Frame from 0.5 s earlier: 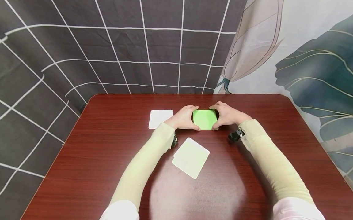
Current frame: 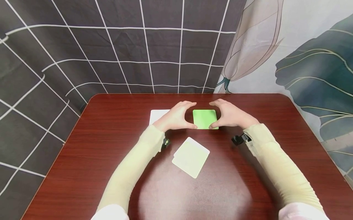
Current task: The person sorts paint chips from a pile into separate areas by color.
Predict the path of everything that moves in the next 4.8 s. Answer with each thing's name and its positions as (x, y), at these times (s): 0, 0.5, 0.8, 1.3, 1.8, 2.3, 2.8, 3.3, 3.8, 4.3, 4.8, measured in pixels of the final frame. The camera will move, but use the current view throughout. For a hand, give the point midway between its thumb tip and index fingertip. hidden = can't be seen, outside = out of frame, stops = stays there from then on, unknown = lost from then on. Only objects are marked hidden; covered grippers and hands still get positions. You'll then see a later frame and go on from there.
green square paint chip: (190, 159) (190, 159) (190, 159) (190, 159) (193, 158) (193, 158) (193, 157) (195, 148) (204, 123) (206, 115) (205, 119)
left hand: (199, 115) (193, 123) (192, 141) (189, 158) (192, 159) (193, 158) (192, 157) (192, 148) (201, 123) (204, 115) (203, 118)
right hand: (212, 115) (212, 118) (211, 127) (205, 145) (202, 163) (203, 161) (202, 160) (205, 150) (214, 123) (214, 115) (213, 119)

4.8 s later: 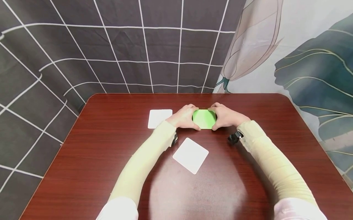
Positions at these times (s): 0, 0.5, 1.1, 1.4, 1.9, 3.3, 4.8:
white square paint chip: (191, 155) (191, 155) (191, 155) (191, 155) (191, 155) (192, 154) (168, 120)
left hand: (202, 118) (202, 118) (195, 122) (192, 138) (190, 153) (191, 155) (167, 121)
right hand: (212, 119) (213, 118) (211, 121) (208, 129) (203, 146) (199, 158) (176, 121)

